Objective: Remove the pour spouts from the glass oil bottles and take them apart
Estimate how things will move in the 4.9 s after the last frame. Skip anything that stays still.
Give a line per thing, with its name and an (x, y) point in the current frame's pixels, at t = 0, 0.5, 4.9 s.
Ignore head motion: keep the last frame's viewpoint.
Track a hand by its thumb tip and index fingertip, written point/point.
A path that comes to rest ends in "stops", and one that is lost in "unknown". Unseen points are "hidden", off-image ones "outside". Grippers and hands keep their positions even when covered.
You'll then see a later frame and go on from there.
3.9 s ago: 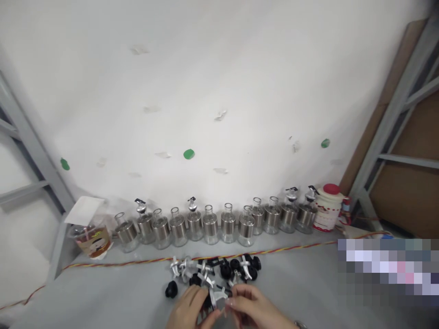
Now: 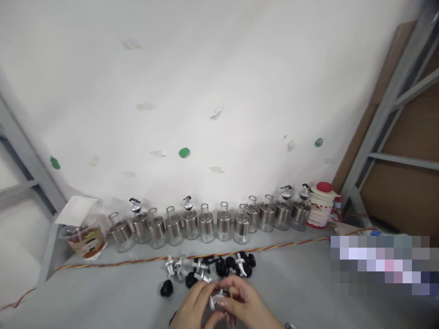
right hand: (220, 298)/(219, 291) (222, 286)/(230, 305) (239, 259)/(236, 270)

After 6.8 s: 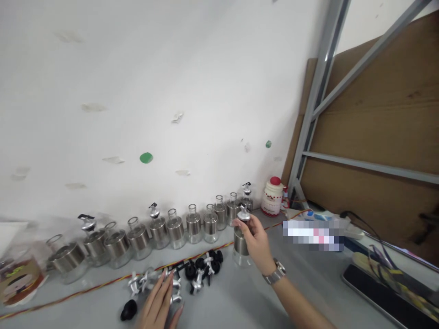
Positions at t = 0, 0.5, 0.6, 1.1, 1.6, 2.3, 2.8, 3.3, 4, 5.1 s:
glass oil bottle with steel sleeve: (241, 243) (242, 257) (241, 258) (238, 275) (236, 241) stops
silver and black pour spout: (244, 215) (248, 215) (240, 220) (193, 291) (174, 297) (179, 314) (184, 314) (185, 303) (203, 268) hidden
left hand: (177, 306)/(177, 283) (175, 307)/(175, 283) (175, 306)/(176, 283) (189, 309)/(189, 286) (180, 296)/(178, 309) (181, 303)/(182, 305) (182, 304)/(184, 311) (184, 299)/(180, 317) (184, 292)/(181, 285) unknown
right hand: (242, 220)/(241, 217) (248, 221)/(240, 225) (239, 228)/(235, 233) (198, 310)/(193, 281) (237, 230)/(242, 215) outside/(179, 299) outside/(179, 316) (191, 320)/(182, 301) (205, 273)/(201, 262) outside/(188, 328)

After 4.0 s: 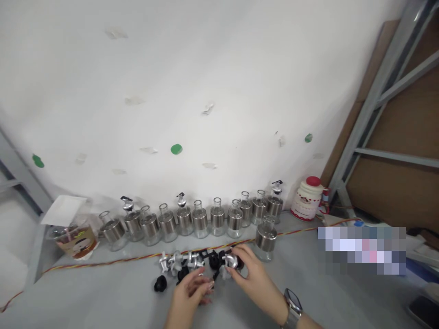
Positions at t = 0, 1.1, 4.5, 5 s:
glass oil bottle with steel sleeve: (274, 207) (274, 207) (267, 295) (247, 321)
silver and black pour spout: (277, 187) (277, 187) (240, 248) (217, 301)
right hand: (231, 266)/(226, 255) outside/(213, 312) (245, 251)/(236, 259) (216, 322)/(215, 326)

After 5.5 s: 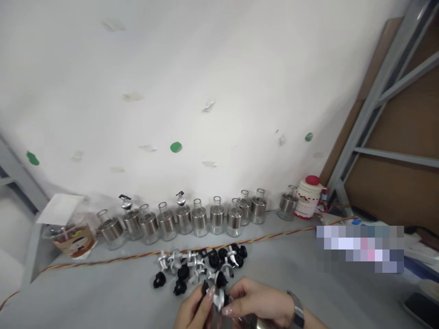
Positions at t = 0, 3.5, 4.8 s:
glass oil bottle with steel sleeve: (250, 322) (272, 205) (272, 205)
silver and black pour spout: (218, 298) (233, 317) (214, 298)
left hand: (208, 283)/(209, 301) (177, 272)/(178, 273) (207, 290)/(208, 298)
right hand: (225, 314)/(227, 322) (226, 317)/(214, 314) (221, 315)/(210, 288)

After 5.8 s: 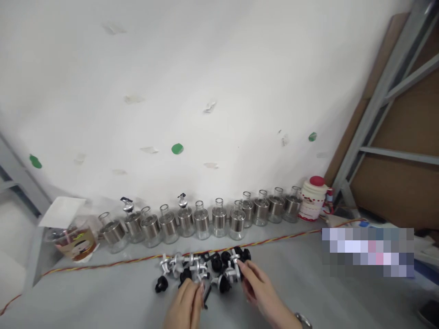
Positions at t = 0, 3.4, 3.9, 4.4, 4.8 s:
silver and black pour spout: hidden (223, 303) (220, 300) (205, 292) (206, 290)
right hand: (238, 262)/(243, 279) (229, 296)/(224, 306) (229, 296)/(223, 303) (248, 251)/(248, 273) (258, 257)/(262, 262)

